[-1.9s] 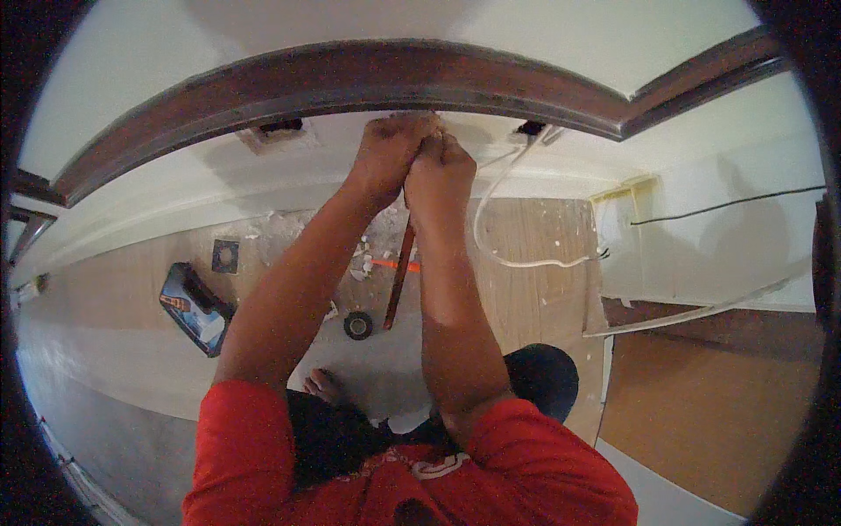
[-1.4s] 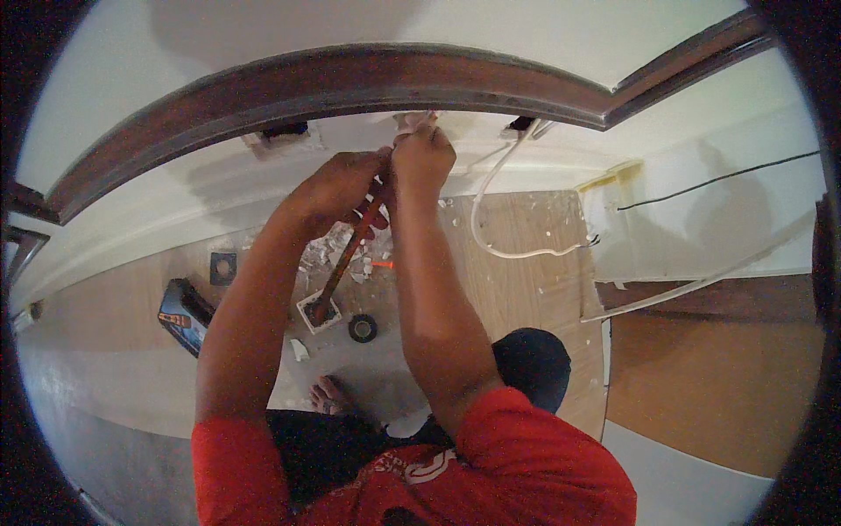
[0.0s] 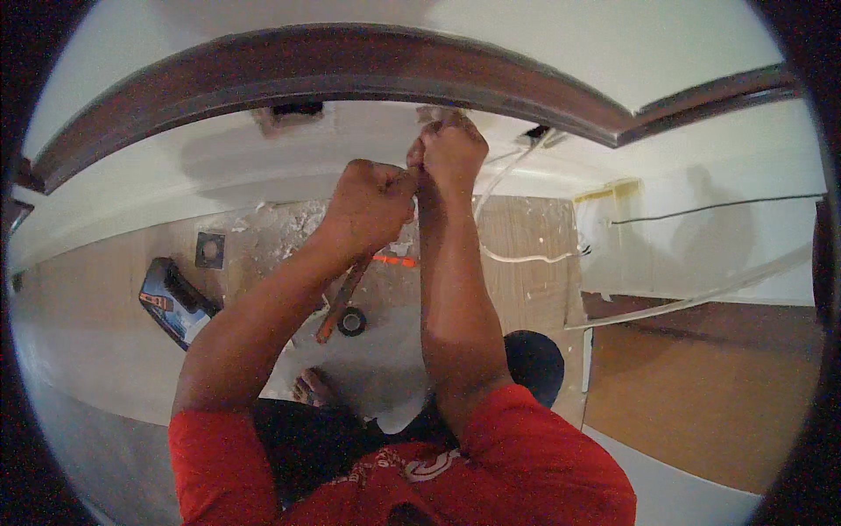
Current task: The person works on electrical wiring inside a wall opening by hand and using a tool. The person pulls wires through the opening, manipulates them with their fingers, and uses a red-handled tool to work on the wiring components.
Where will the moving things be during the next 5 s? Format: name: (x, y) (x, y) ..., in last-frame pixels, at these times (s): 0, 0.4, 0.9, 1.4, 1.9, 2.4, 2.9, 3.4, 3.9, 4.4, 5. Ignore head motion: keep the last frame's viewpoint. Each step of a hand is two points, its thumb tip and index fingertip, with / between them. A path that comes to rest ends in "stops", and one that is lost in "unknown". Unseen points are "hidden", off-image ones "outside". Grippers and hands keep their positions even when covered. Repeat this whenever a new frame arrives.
orange hacksaw blade: (359, 270) (367, 291) (351, 280) (400, 270) (436, 236) (458, 230) (466, 239) (433, 239) (458, 238) (454, 229) (410, 275)
left hand: (414, 180)/(412, 199) (415, 185)/(409, 204) (406, 178)/(396, 202) (440, 167)/(435, 206) (415, 117)/(396, 144) (468, 123)/(478, 129) (504, 148)/(474, 127) (496, 149)/(471, 144) (447, 156)/(457, 178) (441, 141)/(463, 158) (400, 137)/(427, 146)
right hand: (432, 118)/(428, 121) (434, 121)/(427, 119) (419, 126)/(422, 118) (462, 117)/(432, 122) (450, 117)/(436, 121) (459, 118)/(443, 129) (458, 119)/(450, 127) (456, 113)/(442, 115) (456, 128)/(439, 133) (447, 122)/(439, 120) (431, 170)/(414, 175)

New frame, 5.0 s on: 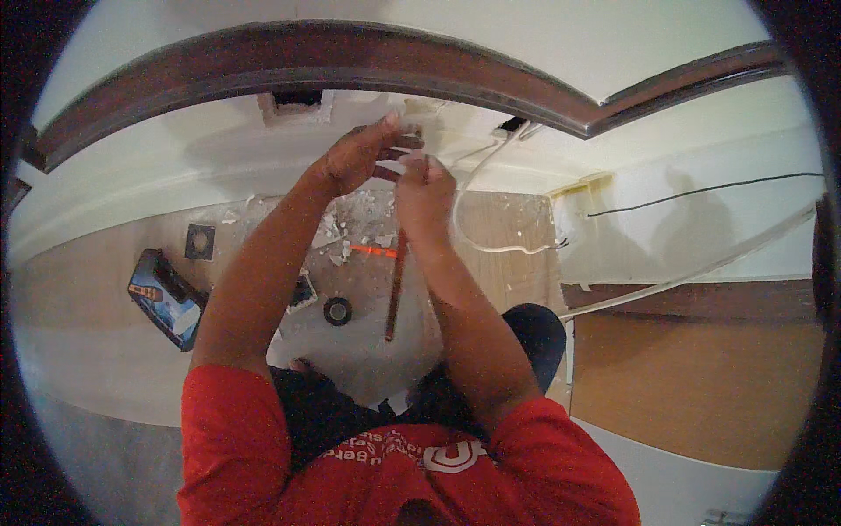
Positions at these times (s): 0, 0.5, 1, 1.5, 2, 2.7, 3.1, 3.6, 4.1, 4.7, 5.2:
orange hacksaw blade: (401, 256) (418, 145) (425, 235) (414, 227) (419, 226) (444, 221) (413, 215) (379, 219) (415, 217) (413, 217) (440, 221)
left hand: (396, 126)/(418, 138) (427, 129)/(426, 139) (418, 121)/(423, 134) (419, 121)/(422, 133) (416, 123)/(414, 123) (422, 112)/(425, 128) (406, 131)/(414, 115) (402, 132)/(408, 117) (420, 109)/(422, 114) (411, 115)/(410, 116) (421, 113)/(414, 125)
right hand: (422, 158)/(406, 164) (426, 143)/(409, 149) (424, 130)/(402, 146) (419, 135)/(400, 151) (420, 129)/(404, 145) (428, 130)/(420, 142) (424, 116)/(410, 131) (406, 118)/(393, 129) (422, 118)/(410, 124) (420, 118)/(404, 127) (420, 124)/(409, 121)

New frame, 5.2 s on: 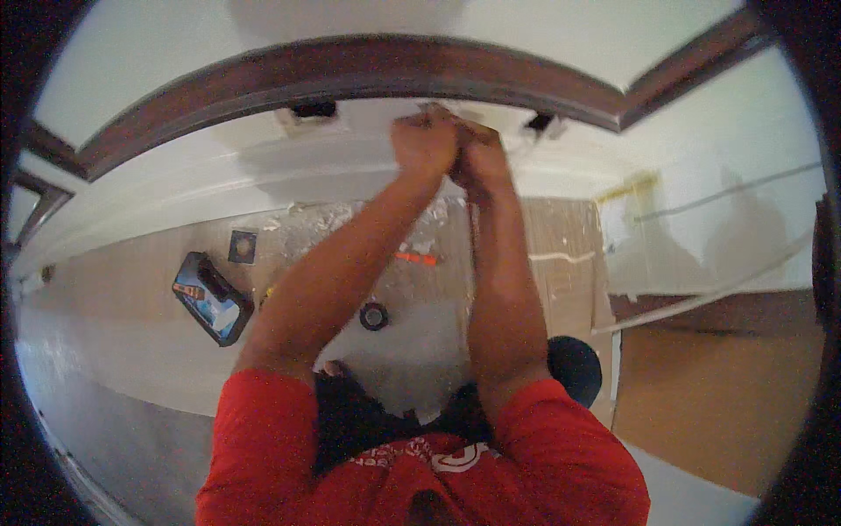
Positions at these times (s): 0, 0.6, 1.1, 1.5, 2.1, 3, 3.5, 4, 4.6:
orange hacksaw blade: (473, 226) (466, 210) (475, 216) (487, 217) (447, 219) (492, 131) (452, 277) (474, 287) (515, 304)
orange utility knife: (417, 258) (417, 258) (417, 258) (417, 258) (417, 258) (417, 258) (417, 258) (405, 259) (448, 176)
left hand: (447, 116)/(443, 129) (444, 108)/(448, 115) (465, 118)/(463, 123) (463, 118)/(463, 124) (437, 120)/(447, 125) (397, 96)/(409, 114) (396, 149)/(383, 156) (399, 211)/(380, 201) (389, 215)/(376, 202)
right hand: (446, 127)/(435, 125) (444, 122)/(437, 127) (443, 122)/(435, 129) (454, 127)/(442, 133) (418, 122)/(412, 126) (497, 140)/(508, 157) (465, 287)/(470, 287) (409, 271)/(410, 257) (452, 185)/(455, 185)

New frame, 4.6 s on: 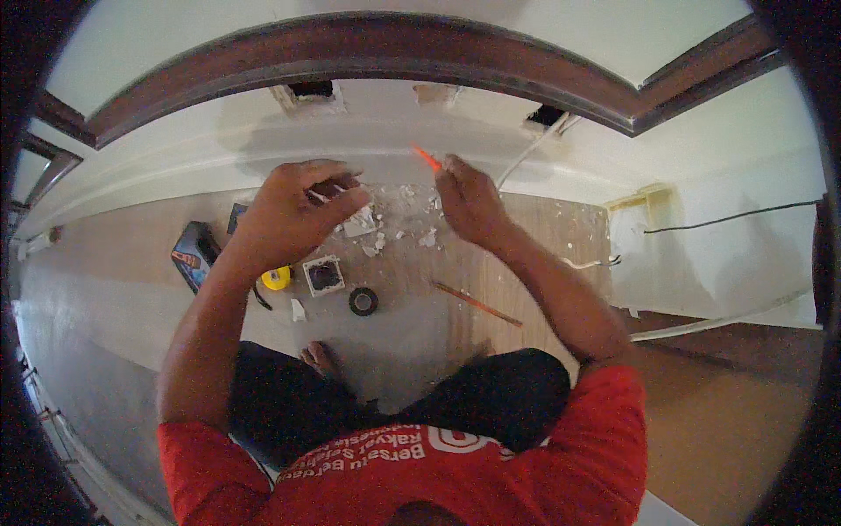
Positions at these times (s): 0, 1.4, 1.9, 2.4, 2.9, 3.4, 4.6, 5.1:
orange utility knife: (431, 162) (431, 108) (438, 102) (436, 106) (457, 109) hidden (445, 94) (454, 95)
left hand: (361, 197)/(354, 183) (484, 250)/(477, 228) (515, 268)/(515, 241) (487, 227)/(480, 203) (487, 205)/(468, 194) (434, 141)/(432, 150) (450, 125)/(458, 129) (431, 121)/(439, 123)
right hand: (441, 173)/(446, 173) (420, 113)/(413, 129) (427, 103)/(421, 121) (426, 111)/(424, 124) (455, 114)/(457, 129) (479, 101)/(488, 103) (466, 101)/(480, 100) (484, 114)/(488, 115)

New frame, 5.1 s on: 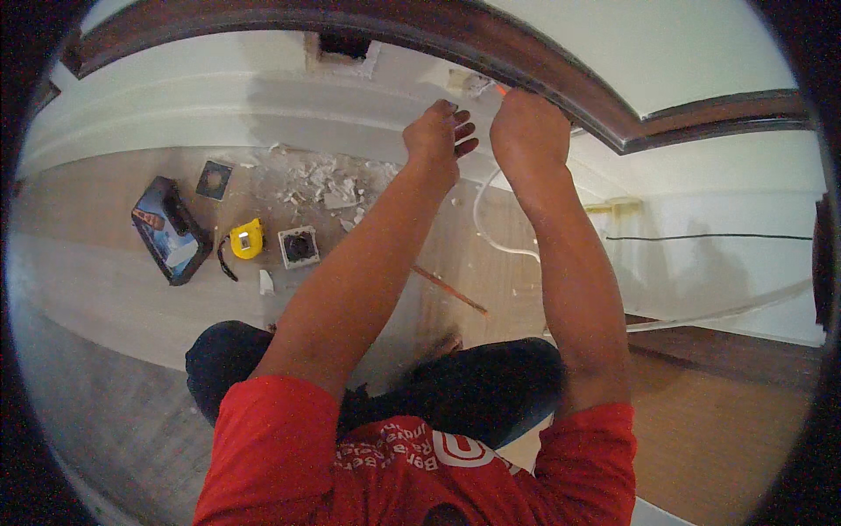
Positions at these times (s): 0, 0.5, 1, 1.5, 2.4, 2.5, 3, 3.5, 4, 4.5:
orange utility knife: (502, 89) (515, 115) (526, 139) (532, 142) (513, 110) (511, 107) (500, 91) (485, 123) (504, 123) (491, 95)
square drywall piece: hidden hidden hidden hidden hidden hidden hidden hidden (466, 83) (451, 154)
left hand: (451, 106)/(456, 109) (459, 98)/(466, 107) (485, 92)/(463, 100) (473, 93)/(457, 90) (463, 111)/(450, 108) (461, 111)/(450, 107) (454, 113)/(439, 107) (482, 95)/(454, 104) (462, 86)/(451, 80) (464, 184)/(449, 180)
right hand: (510, 111)/(510, 113) (498, 120)/(511, 126) (536, 148)/(543, 159) (543, 155)/(549, 167) (480, 98)/(485, 96) (477, 97)/(482, 94) (506, 114)/(510, 114) (488, 131)/(493, 137) (507, 131)/(512, 141) (498, 106)/(503, 111)

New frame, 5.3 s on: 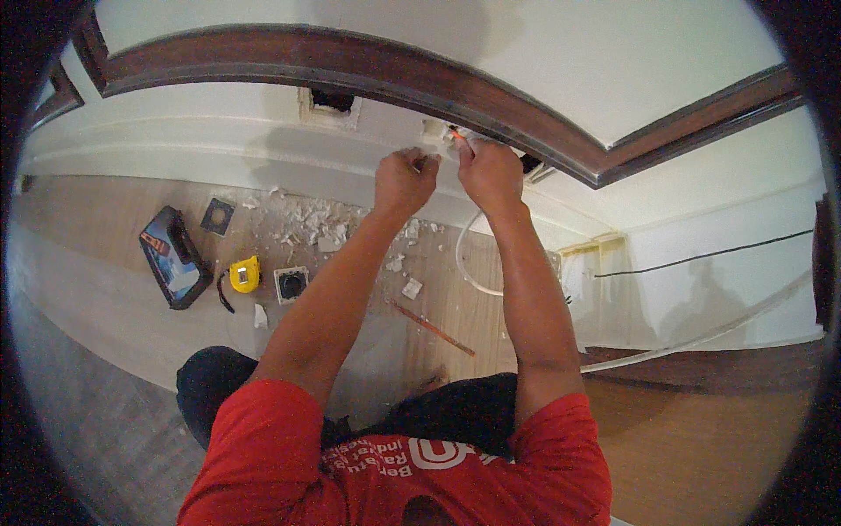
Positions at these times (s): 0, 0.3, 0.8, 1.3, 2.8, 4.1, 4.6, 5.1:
orange utility knife: (459, 138) (429, 138) (476, 154) (477, 150) (456, 141) (477, 164) (454, 137) (458, 138)
small drywall chunk: hidden (418, 149) (426, 133) (430, 168) (442, 247) stops
left hand: (436, 160)/(423, 165) (438, 150)/(420, 143) (449, 137)/(434, 140) (448, 181)/(435, 182) (417, 153)/(411, 154) (439, 182)/(420, 193) (419, 155)/(412, 172) (421, 153)/(416, 166)
right hand: (462, 148)/(470, 153) (440, 146)/(448, 148) (480, 160)/(491, 169) (482, 155)/(494, 169) (462, 151)/(470, 152) (482, 172)/(489, 177) (459, 149)/(466, 155) (461, 147)/(470, 155)

